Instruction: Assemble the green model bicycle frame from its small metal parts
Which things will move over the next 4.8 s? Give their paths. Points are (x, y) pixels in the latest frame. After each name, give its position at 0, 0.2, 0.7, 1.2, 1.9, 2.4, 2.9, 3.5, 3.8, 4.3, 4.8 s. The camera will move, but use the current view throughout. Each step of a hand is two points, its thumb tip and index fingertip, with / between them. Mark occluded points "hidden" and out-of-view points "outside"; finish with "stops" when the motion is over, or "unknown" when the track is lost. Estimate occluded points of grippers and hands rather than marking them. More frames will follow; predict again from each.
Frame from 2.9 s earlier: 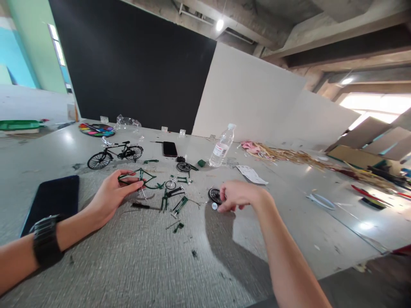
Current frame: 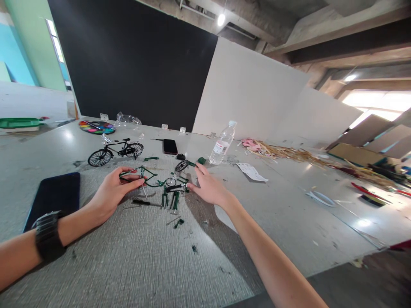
green model bicycle frame: (145, 176) (144, 176) (145, 175) (145, 176) (147, 178) (150, 182) (154, 187) (157, 190) stops
left hand: (146, 178)/(136, 170) (145, 179)/(136, 170) (146, 178)/(137, 170) (146, 179)/(137, 170) (148, 181)/(139, 172) (151, 186)/(142, 175) (153, 190)/(146, 180) (156, 194)/(150, 184) (156, 195)/(150, 185) stops
right hand: (189, 184)/(191, 169) (188, 181)/(190, 165) (183, 175)/(182, 176) (181, 177)/(178, 177) (178, 180)/(175, 180) (175, 187)/(171, 188) (174, 189)/(169, 191) (172, 191)/(168, 194) (172, 192)/(168, 194) stops

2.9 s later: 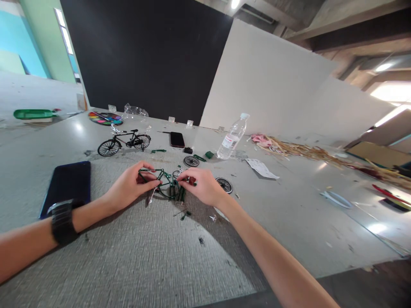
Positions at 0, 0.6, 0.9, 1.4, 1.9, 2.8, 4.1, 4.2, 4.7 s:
green model bicycle frame: (162, 179) (165, 182) (165, 182) (166, 183) stops
left hand: (161, 182)/(154, 172) (164, 186)/(158, 176) (164, 187)/(158, 177) (165, 189)/(158, 179) stops
right hand: (181, 182)/(176, 183) (180, 184)/(176, 187) (180, 185)/(176, 187) (180, 186)/(177, 187) (181, 187)/(177, 188) stops

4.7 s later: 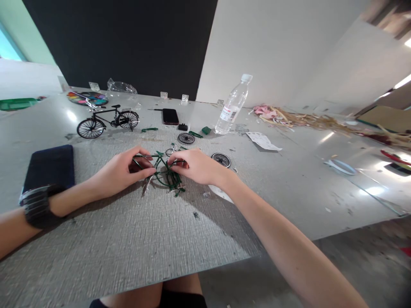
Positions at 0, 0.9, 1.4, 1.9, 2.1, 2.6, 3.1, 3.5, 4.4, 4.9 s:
right hand: (172, 167)/(170, 168) (173, 168)/(169, 168) (173, 168)/(169, 168) (173, 170)/(169, 168) (173, 171)/(169, 168) (173, 171)/(169, 168) (174, 171)/(170, 168) (174, 172)/(168, 169) (174, 173)/(170, 169) (175, 176)/(170, 170)

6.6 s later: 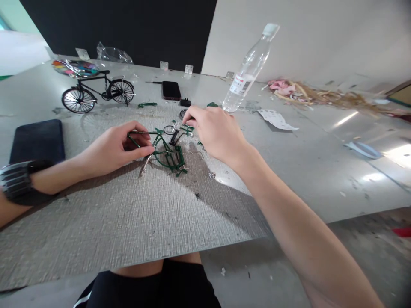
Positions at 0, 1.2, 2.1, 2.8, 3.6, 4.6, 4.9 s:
green model bicycle frame: (158, 143) (158, 142) (154, 140) (153, 140) (152, 135) stops
left hand: (155, 149)/(148, 141) (156, 149)/(148, 141) (147, 132)/(148, 139) (144, 129)/(145, 136) (152, 144)/(144, 133) (151, 139)/(144, 132) (144, 126)/(142, 129)
right hand: (189, 124)/(183, 120) (181, 123)/(168, 120) (155, 153)/(153, 153) (182, 122)/(179, 125) (196, 134)/(190, 134) (181, 142)/(175, 141) (185, 141)/(180, 135)

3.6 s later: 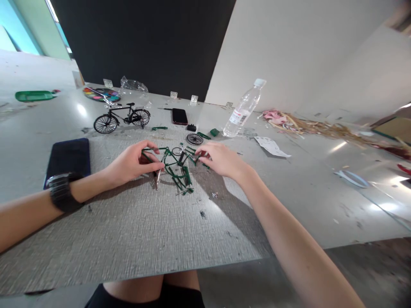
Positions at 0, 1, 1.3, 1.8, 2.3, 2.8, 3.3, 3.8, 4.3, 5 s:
green model bicycle frame: (165, 157) (165, 157) (164, 155) (164, 155) (163, 155) (163, 156) (164, 155) (165, 155) (163, 150) (161, 145)
green rear rack piece: (186, 176) (186, 176) (186, 176) (186, 176) (186, 176) (187, 177) (196, 160) (193, 162) hidden hidden
green front fork piece: (177, 181) (177, 181) (177, 181) (177, 181) (177, 181) (177, 181) (177, 181) (187, 174) (191, 171) (192, 169)
left hand: (165, 165)/(158, 155) (165, 161)/(158, 154) (160, 150)/(157, 152) (160, 150)/(157, 151) (161, 151)/(157, 152) (160, 150)/(157, 153) (164, 158)/(157, 151) (165, 161)/(156, 151) (155, 143)/(155, 146) (150, 141)/(151, 141)
right hand: (201, 158)/(195, 157) (188, 164)/(183, 162) (191, 163)/(187, 157) (201, 165)/(198, 166) (200, 158)/(199, 161) (184, 173)/(179, 168) (187, 161)/(181, 154) (183, 168)/(179, 157) (187, 158)/(178, 151) (184, 160)/(181, 146)

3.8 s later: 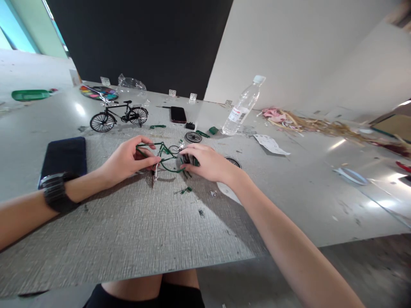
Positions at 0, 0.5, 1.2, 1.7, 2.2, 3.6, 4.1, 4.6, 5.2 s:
green model bicycle frame: (162, 153) (161, 148) (159, 143) (164, 145) (164, 146) (167, 146) (164, 143) stops
left hand: (163, 159)/(153, 149) (152, 141)/(153, 144) (147, 139)/(149, 139) (142, 129)/(156, 141) (148, 134)/(156, 140) (156, 149)/(158, 144) (156, 147)/(152, 146) (158, 149)/(151, 147) (161, 152)/(152, 149)
right hand: (182, 166)/(177, 156) (185, 157)/(176, 149) (182, 158)/(179, 144) (190, 147)/(183, 149) (188, 149)/(182, 152) (192, 143)/(183, 142) (185, 150)/(174, 151) (186, 149)/(176, 147) (187, 148)/(178, 146)

